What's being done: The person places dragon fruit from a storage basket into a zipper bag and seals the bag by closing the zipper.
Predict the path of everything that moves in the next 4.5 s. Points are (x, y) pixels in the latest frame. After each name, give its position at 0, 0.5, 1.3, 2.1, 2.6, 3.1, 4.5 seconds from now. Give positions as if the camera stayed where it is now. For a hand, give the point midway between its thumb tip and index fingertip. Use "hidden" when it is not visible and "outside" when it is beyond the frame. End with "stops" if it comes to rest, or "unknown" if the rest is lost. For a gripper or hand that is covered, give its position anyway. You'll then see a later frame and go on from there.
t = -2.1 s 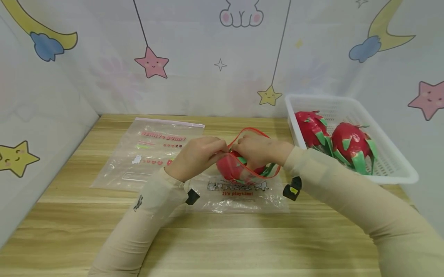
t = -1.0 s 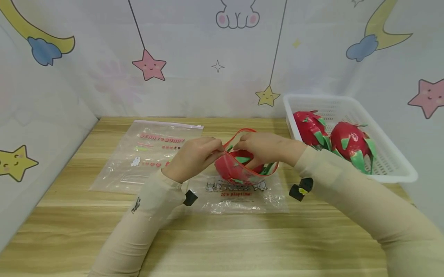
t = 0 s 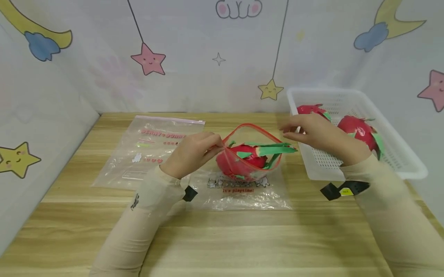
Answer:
clear zipper bag with red zipper: (246, 175) (247, 176) (248, 175) (248, 172) (250, 165) (253, 161) (256, 156)
red dragon fruit: (241, 161) (241, 161) (241, 161) (247, 165) (249, 172) (250, 179) (255, 179)
left hand: (219, 150) (219, 150) (219, 150) (213, 144) (209, 140) (202, 134) (207, 138)
right hand: (276, 135) (287, 145) (288, 150) (294, 144) (301, 136) (307, 127) (309, 120)

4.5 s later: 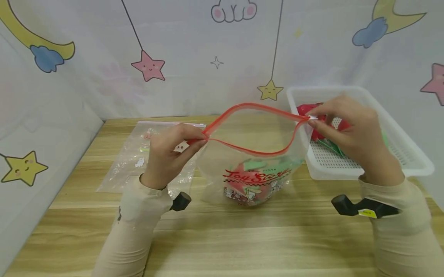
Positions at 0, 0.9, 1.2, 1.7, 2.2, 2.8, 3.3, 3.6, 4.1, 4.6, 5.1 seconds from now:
clear zipper bag with red zipper: (252, 158) (255, 160) (258, 161) (261, 164) stops
left hand: (203, 141) (211, 145) (216, 150) (225, 155) (222, 154) stops
right hand: (304, 120) (304, 128) (303, 133) (307, 138) (313, 134) (319, 121) (322, 113) (317, 111) (311, 113) (310, 117) (309, 121)

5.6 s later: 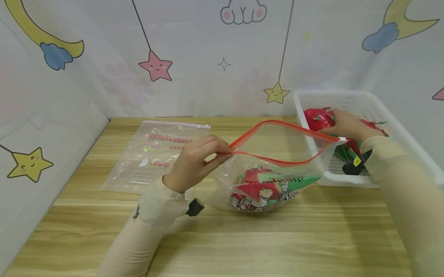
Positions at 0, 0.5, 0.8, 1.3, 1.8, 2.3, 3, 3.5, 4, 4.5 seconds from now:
red dragon fruit: (321, 122) (321, 121) (322, 121) (325, 115) (326, 111) (328, 109) (327, 101) (327, 97) (330, 97) (323, 110)
right hand: (317, 125) (316, 125) (317, 124) (322, 116) (323, 109) (325, 107) (327, 97) (327, 90) (332, 89) (328, 102)

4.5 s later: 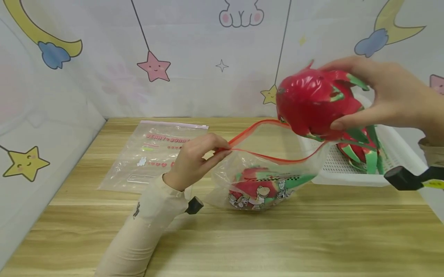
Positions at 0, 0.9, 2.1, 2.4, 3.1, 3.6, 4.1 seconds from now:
clear zipper bag with red zipper: (266, 165) (264, 170) (262, 171) (260, 172) (257, 175) stops
red dragon fruit: (319, 105) (286, 128) (281, 137) (274, 141) (265, 146) (260, 148) (259, 149)
right hand: (322, 100) (282, 127) (277, 137) (270, 142) (259, 146) (251, 150) (251, 150)

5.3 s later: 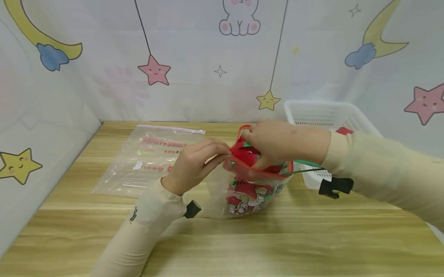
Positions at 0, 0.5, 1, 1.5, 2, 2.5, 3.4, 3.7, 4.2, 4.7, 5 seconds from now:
clear zipper bag with red zipper: (250, 179) (250, 178) (253, 174) (253, 174) (253, 174) (251, 172) (250, 172) (252, 170) (251, 163) stops
left hand: (226, 156) (224, 153) (226, 149) (225, 150) (225, 149) (223, 148) (220, 148) (220, 147) (214, 142) (207, 138) (203, 135)
right hand: (245, 156) (242, 149) (248, 144) (257, 137) (271, 128) (283, 126) (283, 141) (290, 139) (294, 128) (302, 124) (297, 126)

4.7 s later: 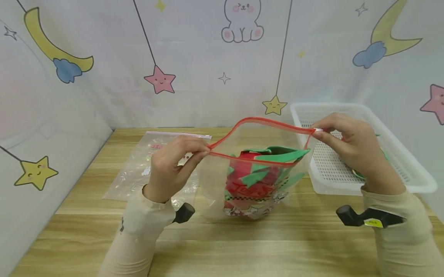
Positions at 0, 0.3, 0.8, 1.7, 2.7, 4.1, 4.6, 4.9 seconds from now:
clear zipper bag with red zipper: (251, 172) (248, 173) (248, 174) (249, 173) (248, 174) (243, 176) stops
red dragon fruit: (249, 205) (244, 208) stops
red dragon fruit: (252, 175) (248, 177) (246, 180) (247, 179) (246, 180) stops
right hand: (305, 133) (300, 136) (304, 141) (302, 139) (292, 131) (241, 170) (240, 176) (244, 177)

